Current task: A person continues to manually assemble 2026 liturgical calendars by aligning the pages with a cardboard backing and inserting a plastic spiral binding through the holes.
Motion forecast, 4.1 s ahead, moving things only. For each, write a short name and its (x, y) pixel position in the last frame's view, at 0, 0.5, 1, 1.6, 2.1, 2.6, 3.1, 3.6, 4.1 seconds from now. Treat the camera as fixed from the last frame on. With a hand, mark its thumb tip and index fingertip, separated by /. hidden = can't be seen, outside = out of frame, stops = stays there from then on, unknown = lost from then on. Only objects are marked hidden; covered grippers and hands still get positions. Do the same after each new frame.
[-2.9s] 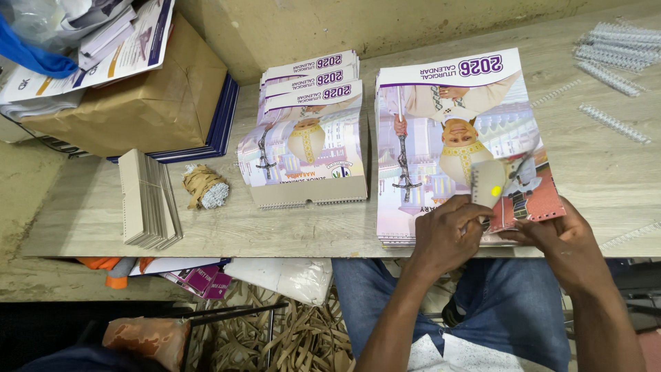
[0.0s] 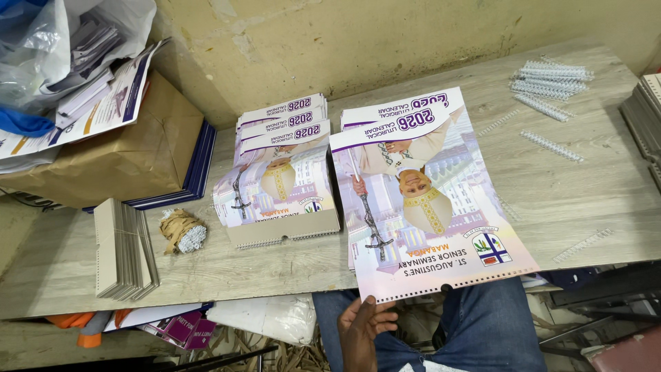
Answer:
punched cardboard backing strip: hidden (616, 164) (499, 165) (441, 269) (443, 269) (453, 263) (453, 259) stops
white spiral binding: (584, 245) (584, 245) (584, 245) hidden hidden (588, 223) (400, 290) (401, 289) (410, 287)
left hand: (373, 302)/(383, 301) (376, 301)/(385, 299) (381, 296)/(391, 302) (365, 297)/(384, 295) (372, 298)/(384, 301) (373, 297)/(383, 298) (373, 290)/(381, 296) (384, 294)/(387, 292) (385, 294)/(387, 300)

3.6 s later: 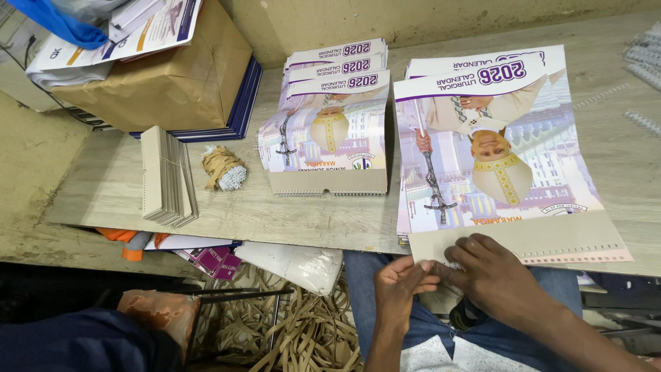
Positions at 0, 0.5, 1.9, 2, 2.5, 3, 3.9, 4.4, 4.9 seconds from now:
2026 liturgical calendar page set: (494, 155) (491, 155) (481, 168) (480, 168) (485, 169) (484, 170) (483, 174) (429, 163) (324, 149)
punched cardboard backing strip: (516, 242) (519, 243) (492, 259) (492, 257) (495, 256) (493, 257) (496, 261) (421, 228) (319, 196)
white spiral binding: (449, 266) (458, 264) (434, 276) (435, 274) (441, 273) (444, 275) (444, 280) (368, 234) (285, 210)
white spiral binding: (599, 96) (599, 96) (613, 79) (615, 78) (543, 269) (553, 279) (549, 279) (465, 259) (351, 208)
left hand: (430, 267)/(432, 266) (430, 267)/(429, 273) (429, 269)/(430, 291) (430, 268)/(441, 282) (490, 265)/(493, 280) (509, 276)/(503, 279) (515, 280)/(515, 286) (355, 228)/(345, 216) (278, 206)/(281, 205)
right hand: (456, 282)/(434, 268) (461, 269)/(451, 286) (587, 99)/(596, 102) (607, 88)/(614, 92) (520, 280)/(536, 295) (523, 286)/(537, 324) (572, 273)/(524, 285) (464, 260)/(443, 279) (346, 209)/(330, 223)

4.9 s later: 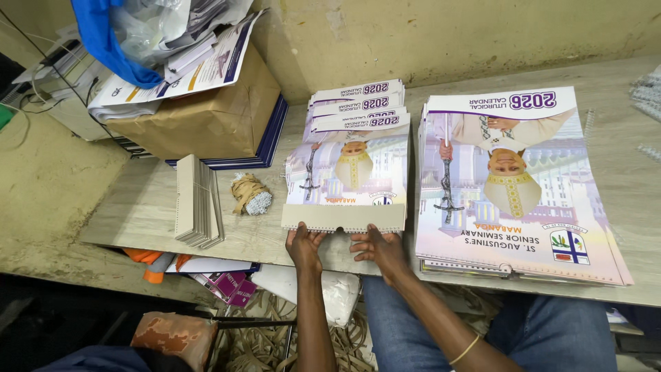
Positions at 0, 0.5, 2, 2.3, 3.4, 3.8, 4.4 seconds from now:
white spiral binding: (311, 229) (327, 223) stops
2026 liturgical calendar page set: (511, 181) (511, 181) (538, 155) (533, 155) (558, 184) (544, 195) (546, 187)
left hand: (303, 227)/(305, 226) (405, 238)/(405, 229) (553, 282)/(541, 248) (565, 280)/(541, 247) (432, 284)/(450, 288) (449, 288)/(456, 286) (453, 288)/(458, 289)
right hand: (369, 230)/(353, 243) (391, 314)/(387, 317) (598, 278)/(624, 264) (595, 274)/(614, 258) (614, 282)/(625, 333) unknown

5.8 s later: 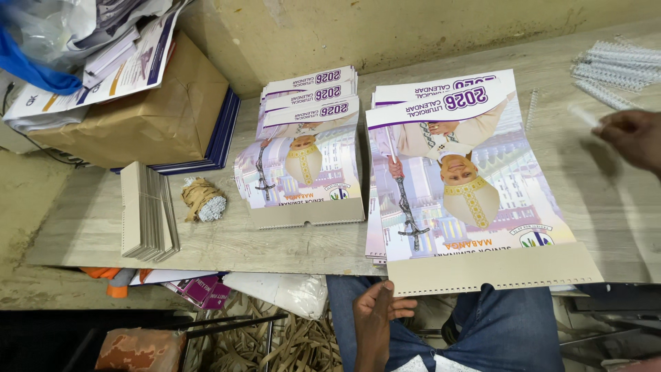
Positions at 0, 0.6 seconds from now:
right hand: (589, 127)/(597, 125) (617, 132)/(609, 131)

